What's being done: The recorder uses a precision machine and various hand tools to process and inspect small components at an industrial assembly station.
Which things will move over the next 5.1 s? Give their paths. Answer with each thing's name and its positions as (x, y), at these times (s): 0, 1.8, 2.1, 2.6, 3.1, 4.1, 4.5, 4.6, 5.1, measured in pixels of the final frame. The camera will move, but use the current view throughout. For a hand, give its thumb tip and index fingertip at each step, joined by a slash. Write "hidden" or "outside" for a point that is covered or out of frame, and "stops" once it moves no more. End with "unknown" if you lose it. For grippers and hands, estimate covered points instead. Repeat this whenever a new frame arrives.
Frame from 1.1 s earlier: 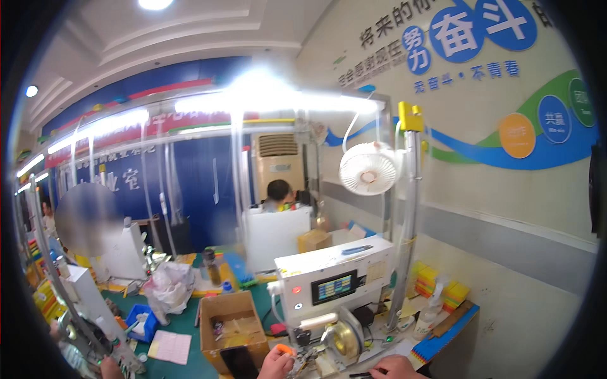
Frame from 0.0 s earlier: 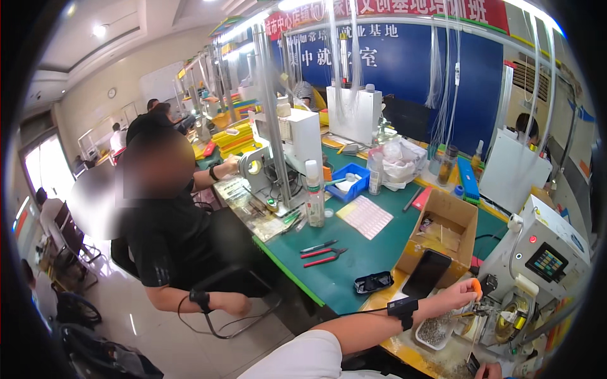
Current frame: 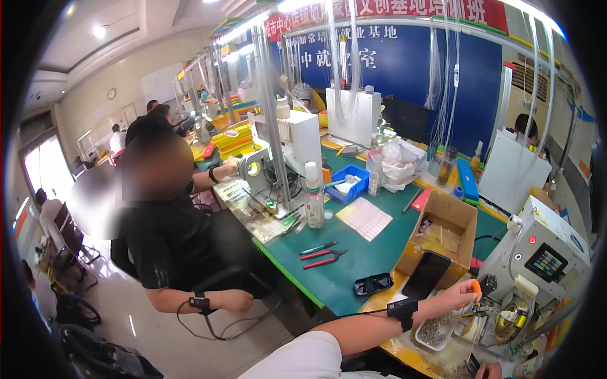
black utility knife: (473, 365) (470, 369) (470, 368) (472, 367) (466, 372) (494, 327) (491, 327) (490, 325) (489, 320)
left hand: (476, 297)/(477, 296) (457, 292)/(458, 291) (451, 300)/(456, 295) (460, 302)/(474, 288) (472, 305)/(479, 304) (493, 306)/(490, 308) stops
right hand: (483, 365)/(484, 368) (469, 371)/(474, 372) (469, 371)/(474, 372) (470, 371)/(475, 372) (461, 377)/(469, 374) (488, 330)/(496, 325) (486, 331)/(494, 325) (486, 329)/(494, 325) (484, 323)/(493, 324)

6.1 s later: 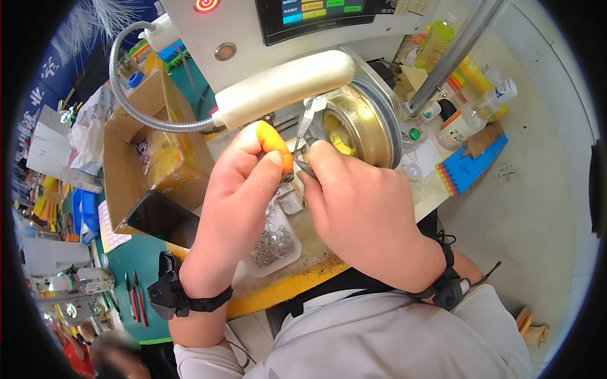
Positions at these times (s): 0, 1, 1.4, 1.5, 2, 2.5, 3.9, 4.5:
black utility knife: (308, 170) (309, 171) (306, 167) (300, 174) (384, 203) (369, 203) (378, 211) (378, 211)
left hand: (280, 158)/(284, 162) (278, 156)/(281, 162) (265, 152)/(276, 157) (253, 150)/(268, 148) (84, 135)/(91, 123) (126, 136)/(122, 113) (274, 185)/(260, 155) (271, 193)/(259, 164)
right hand: (313, 181)/(325, 172) (312, 181)/(326, 171) (312, 180)/(325, 171) (306, 193)/(317, 181) (379, 194)/(390, 185) (370, 198)/(380, 189) (274, 170)/(271, 170) (282, 174)/(278, 178)

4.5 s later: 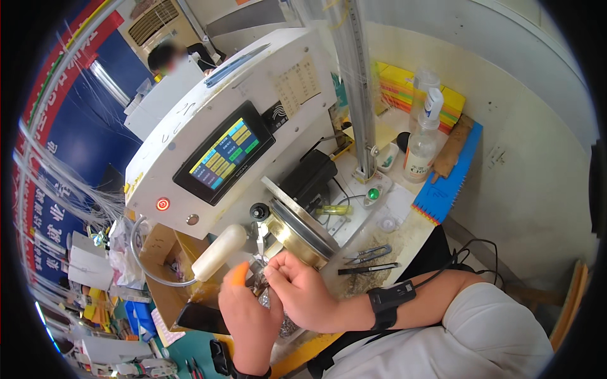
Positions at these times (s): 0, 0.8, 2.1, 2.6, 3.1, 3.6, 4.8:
small white glue bottle with nozzle: (432, 105) (432, 105) (432, 105) (432, 105) (429, 96) (363, 257) (290, 299)
thin wire component: hidden (272, 282) (297, 281) (298, 278) (299, 276) (300, 273) (312, 278)
left hand: (267, 286)/(250, 271) (273, 295)/(268, 293) (295, 298)/(292, 296) (303, 303)/(298, 301) (304, 300)/(299, 289) (305, 301)/(300, 305) (308, 310)/(305, 311)
right hand: (267, 273)/(267, 276) (279, 288)/(278, 289) (315, 283)/(305, 283) (464, 119)/(463, 96) (428, 89)/(424, 87) (439, 252)/(398, 204) (327, 322)/(317, 286)

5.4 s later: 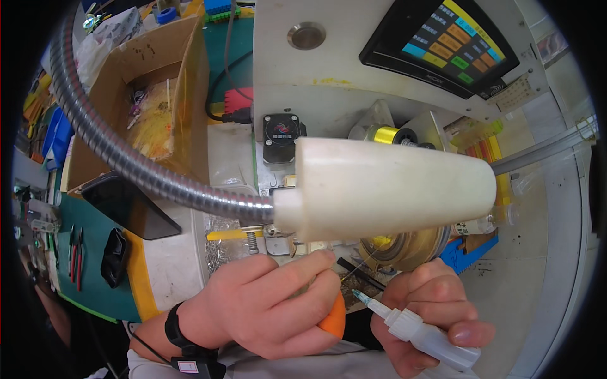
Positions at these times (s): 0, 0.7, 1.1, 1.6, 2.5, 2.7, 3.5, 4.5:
black utility knife: (361, 275) (361, 275) (361, 275) (361, 275) (379, 301) (389, 291) (435, 270) (415, 308)
small white glue bottle with nozzle: (427, 338) (546, 223) (551, 228) (523, 211) stops
thin wire component: (351, 272) hidden hidden hidden (349, 254) (350, 253) (349, 252) (343, 265)
left hand: (313, 304)/(320, 310) (311, 287)/(315, 294) (310, 279)/(311, 291) (312, 282)/(312, 292) (317, 294)/(311, 304) (319, 294)/(311, 304) (317, 292)/(326, 286) (331, 297)/(325, 303)
right hand: (415, 376)/(473, 330) (552, 224)/(550, 216) (552, 226)/(553, 217) (494, 226)/(500, 221) (357, 305)/(361, 296) (384, 291)/(375, 293) (388, 289)/(397, 261) (345, 317)/(374, 291)

